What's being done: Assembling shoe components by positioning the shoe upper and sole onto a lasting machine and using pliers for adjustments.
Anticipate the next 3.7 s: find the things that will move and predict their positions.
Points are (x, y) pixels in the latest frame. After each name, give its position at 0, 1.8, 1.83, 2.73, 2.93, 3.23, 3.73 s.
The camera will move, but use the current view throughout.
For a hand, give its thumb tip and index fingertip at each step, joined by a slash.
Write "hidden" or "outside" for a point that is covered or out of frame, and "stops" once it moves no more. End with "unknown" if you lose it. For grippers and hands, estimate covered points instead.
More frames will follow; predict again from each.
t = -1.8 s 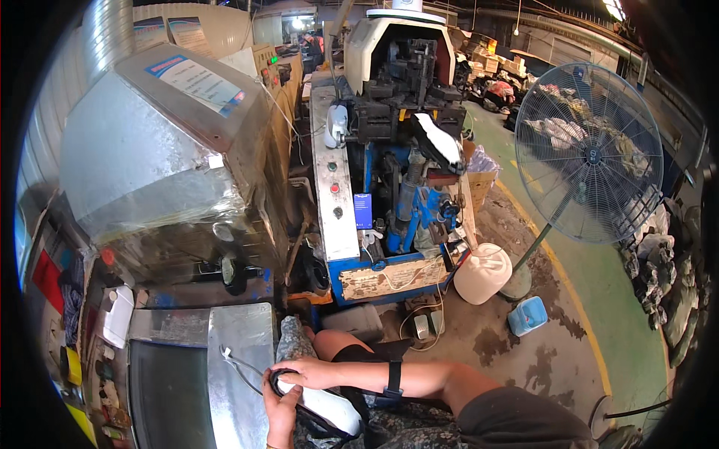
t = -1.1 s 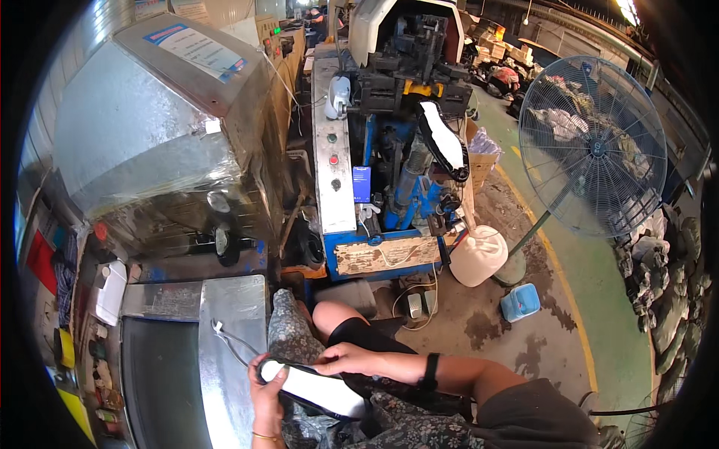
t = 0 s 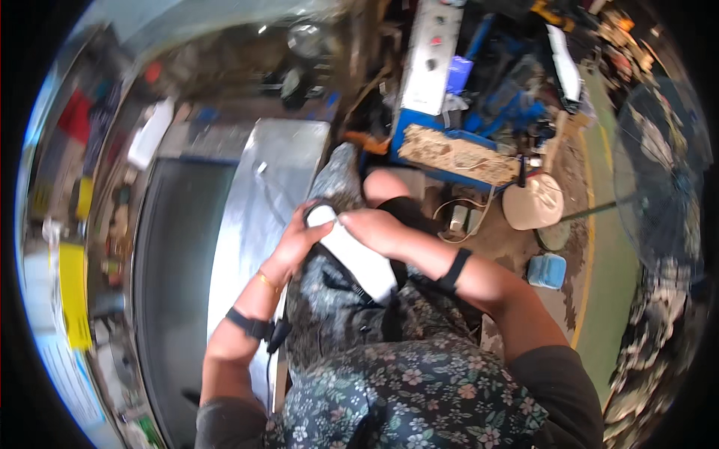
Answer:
black shoe with white insole: (353, 254) (250, 241) (250, 241) (250, 241) (251, 224) (253, 226) (430, 82)
black shoe with white insole: (564, 67) (562, 53) (561, 50) (372, 262) (341, 176) (257, 111) (245, 98)
left hand: (331, 225)/(322, 205) (298, 291)/(274, 275) (300, 289)/(283, 273) (304, 248)/(282, 227) (259, 245)/(230, 234) (261, 234)/(235, 231) (347, 266)/(330, 218)
right hand: (346, 225)/(347, 237) (555, 65)/(566, 48) (556, 67)/(566, 48) (413, 218)/(387, 220) (385, 152)/(362, 153) (259, 127)/(265, 111) (458, 143)/(469, 90)

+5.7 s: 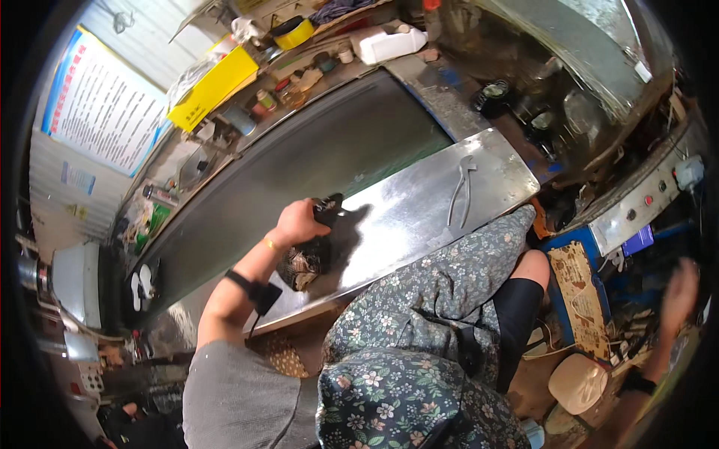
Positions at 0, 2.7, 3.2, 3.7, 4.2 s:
black shoe with white insole: (308, 247) (460, 272) (458, 277) (434, 238) (398, 205)
left hand: (327, 230)/(318, 206) (451, 257)/(437, 250) (487, 233)/(465, 225) (427, 250)/(429, 227) (410, 268)/(415, 252)
right hand: (656, 270)/(662, 258) (467, 274)/(491, 257) (498, 218)/(497, 219) (557, 232)/(553, 226) unknown

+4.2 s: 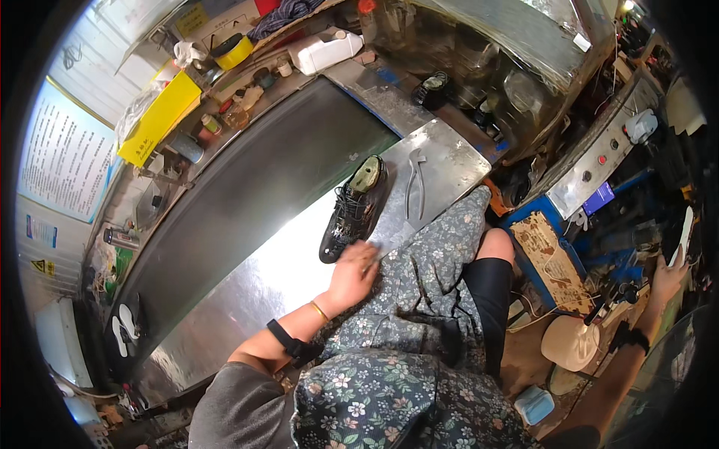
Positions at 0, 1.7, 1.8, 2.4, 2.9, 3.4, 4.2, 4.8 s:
black shoe with white insole: (681, 241) (459, 99) stops
black shoe with white insole: (354, 209) (349, 252) (360, 263) (452, 319) (449, 315) (466, 317) (458, 328) (456, 320)
metal lasting pliers: (416, 182) (414, 173) (416, 178) (507, 343) (493, 318) (490, 326) (500, 330) (476, 344)
left hand: (377, 268)/(379, 252) (309, 239)/(343, 222) (334, 251)/(359, 237) (464, 330)/(473, 301) (468, 320)/(467, 294) (466, 328)/(477, 292) (479, 336)/(476, 297) (435, 318)/(448, 292)
right hand: (663, 258)/(681, 250) (408, 199)/(415, 195) (416, 196)/(420, 195) (502, 368)/(497, 363) (491, 338)/(486, 347) (495, 346)/(502, 340) (498, 353)/(502, 356) (479, 363)/(472, 362)

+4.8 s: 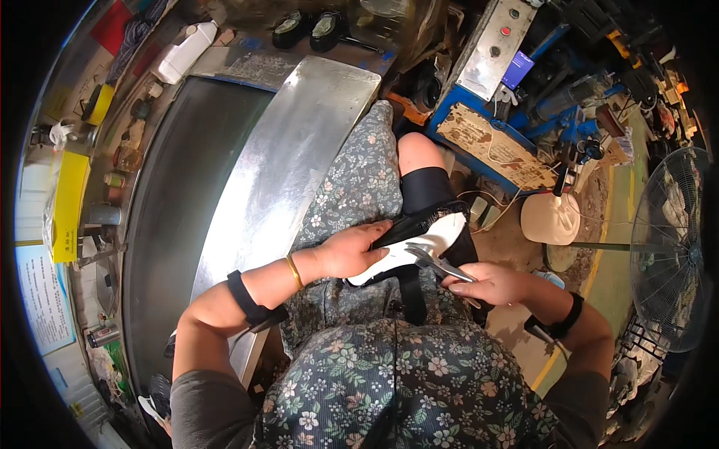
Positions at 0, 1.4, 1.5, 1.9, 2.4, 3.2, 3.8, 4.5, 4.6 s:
black shoe with white insole: (409, 247) (410, 245) (409, 246) (408, 244) (397, 244) (354, 216) (316, 209) (634, 81) (638, 86)
metal lasting pliers: (438, 265) (419, 260) (418, 260) (417, 255) (324, 150) (275, 154) stops
left hand: (385, 255)/(388, 222) (397, 249)/(394, 224) (400, 246)/(395, 223) (397, 254)/(381, 230) (360, 290)/(353, 235) (332, 124)/(366, 136) (276, 150)/(293, 146) (341, 235)/(344, 227) (343, 233)/(345, 227)
right hand: (454, 283)/(447, 284) (436, 279)/(445, 268) (437, 281)/(446, 269) (429, 275)/(445, 268) (338, 174)/(349, 161) (394, 127)/(377, 147) (325, 210)/(331, 169) (620, 86)/(634, 75) (628, 88)/(640, 80)

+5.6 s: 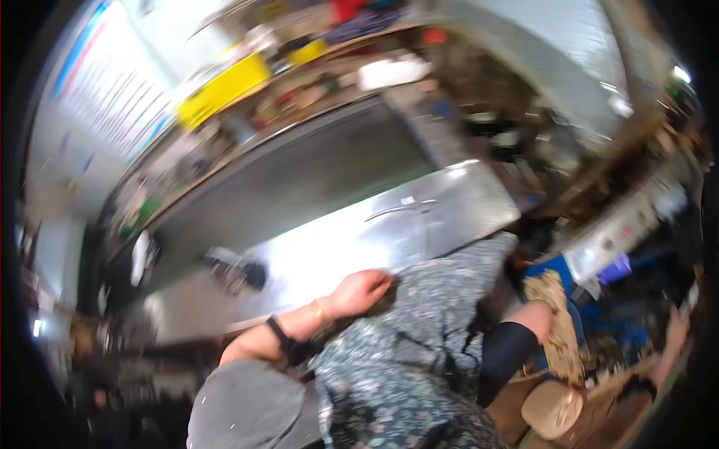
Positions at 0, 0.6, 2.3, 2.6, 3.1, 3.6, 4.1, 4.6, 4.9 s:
black shoe with white insole: (237, 271) (240, 274) (463, 295) (454, 305) (459, 298) (445, 291) (444, 298) (448, 289) (386, 221)
left hand: (388, 288)/(392, 283) (219, 249)/(224, 256) (476, 271)/(481, 250) (468, 284)/(474, 261) (455, 250)/(457, 254) (432, 285)/(422, 270) (470, 247)/(455, 253) (424, 314)/(435, 291) (374, 283)/(379, 247)

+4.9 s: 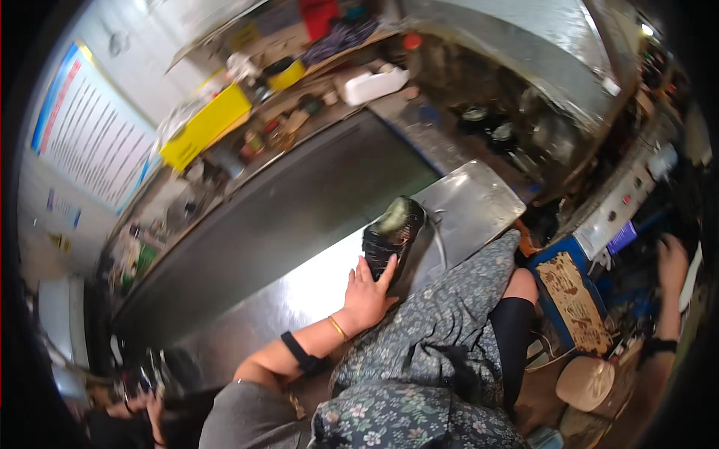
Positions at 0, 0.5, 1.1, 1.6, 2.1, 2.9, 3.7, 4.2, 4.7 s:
black shoe with white insole: (669, 275) (662, 276) (467, 356) (520, 176) (505, 148) stops
black shoe with white insole: (392, 238) (378, 254) (378, 254) (375, 256) (545, 249) (691, 281) (692, 280) (692, 263) (697, 271)
left hand: (390, 301)/(389, 264) (445, 317)/(450, 309) (457, 327)/(462, 307) (381, 237)/(358, 216) (456, 291)/(460, 257) (452, 329)/(456, 316) (472, 341)/(479, 329) (474, 343)/(482, 329) (467, 337)/(475, 323)
right hand: (664, 249)/(669, 235) (649, 290)/(669, 276) (499, 363)/(489, 331) (514, 196)/(524, 184) (554, 302)/(573, 258) (684, 289)/(698, 266) (684, 293)/(697, 274) (685, 288)/(694, 262) (686, 287)/(699, 266)

